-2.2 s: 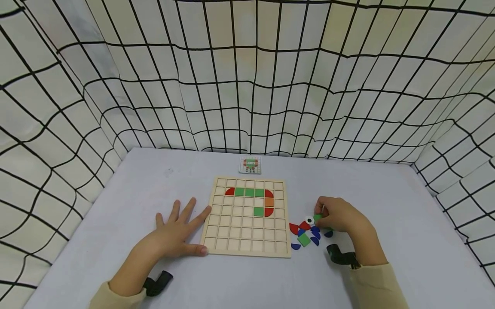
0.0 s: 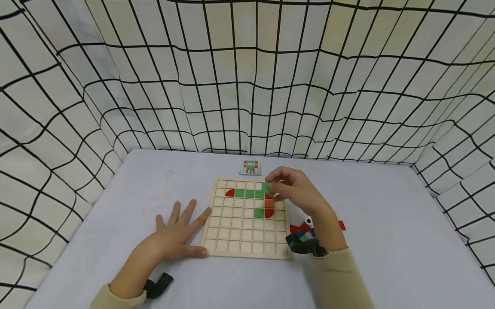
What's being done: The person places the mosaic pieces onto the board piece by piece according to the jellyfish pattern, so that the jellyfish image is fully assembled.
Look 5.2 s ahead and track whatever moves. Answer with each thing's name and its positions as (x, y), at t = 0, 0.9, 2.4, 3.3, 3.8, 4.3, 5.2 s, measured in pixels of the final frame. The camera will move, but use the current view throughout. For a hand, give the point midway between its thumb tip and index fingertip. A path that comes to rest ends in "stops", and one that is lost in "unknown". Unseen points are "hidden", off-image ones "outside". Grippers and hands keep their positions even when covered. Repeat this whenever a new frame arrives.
green square tile: (266, 188) (249, 199) (248, 213) stops
right hand: (258, 184) (242, 196) (240, 207) (274, 191) (305, 200) (318, 219) (317, 227)

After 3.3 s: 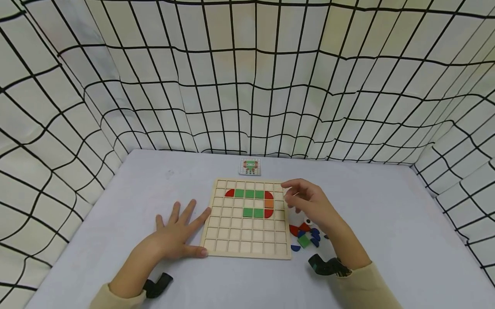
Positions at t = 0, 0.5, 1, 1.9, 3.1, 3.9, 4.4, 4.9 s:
green square tile: (328, 227) (328, 227) (328, 227) (329, 227) (328, 227) (320, 221) (296, 209) (278, 204)
right hand: (274, 191) (305, 200) (317, 219) (316, 227) (314, 226) (307, 218) (285, 203) (268, 200)

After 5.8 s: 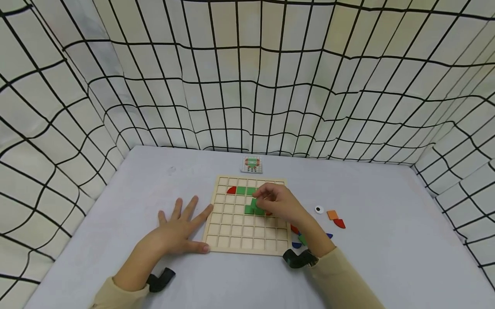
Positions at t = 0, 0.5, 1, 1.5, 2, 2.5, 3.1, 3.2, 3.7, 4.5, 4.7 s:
green square tile: (255, 204) (243, 206) (240, 209) stops
red quarter-circle tile: (294, 229) (294, 229) (294, 229) (294, 229) (294, 229) (294, 229) (294, 229) (294, 229) (294, 221) (287, 205) (281, 204)
right hand: (246, 199) (234, 202) (231, 206) (229, 207) (238, 209) (256, 204) (279, 210) (282, 216) (284, 223) (274, 207) (270, 204)

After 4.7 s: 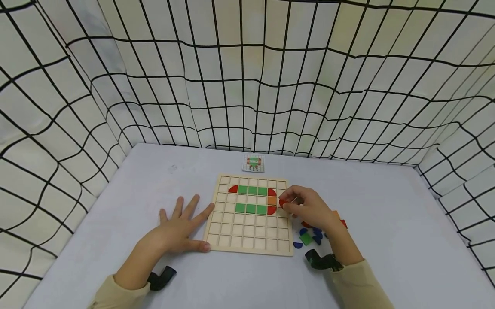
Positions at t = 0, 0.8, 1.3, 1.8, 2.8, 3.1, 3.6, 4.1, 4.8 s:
red quarter-circle tile: (283, 203) (242, 208) (231, 204) stops
right hand: (271, 203) (234, 207) (222, 204) (218, 205) (234, 199) (256, 199) (294, 206) (303, 214) (326, 212)

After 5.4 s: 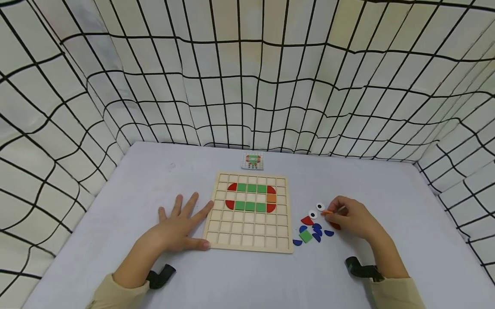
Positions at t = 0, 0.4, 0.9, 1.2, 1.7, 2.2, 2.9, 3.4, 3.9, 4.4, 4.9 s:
orange square tile: (327, 212) (319, 204) (295, 194) (280, 192) (258, 190) (238, 193) (230, 195) stops
right hand: (317, 213) (307, 205) (286, 193) (271, 188) (248, 187) (229, 190) (224, 193) (222, 193) (244, 185) (289, 183) (310, 190)

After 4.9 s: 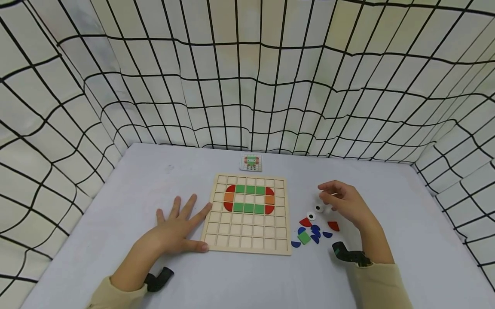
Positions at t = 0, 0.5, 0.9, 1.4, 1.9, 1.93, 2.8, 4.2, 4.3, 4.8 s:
round white eye piece: (319, 208) (319, 208) (319, 207) (315, 206) (302, 201) (301, 200) (273, 200) (260, 199) stops
right hand: (308, 191) (308, 204) (306, 207) (304, 204) (292, 197) (291, 197) (263, 198) (248, 197) stops

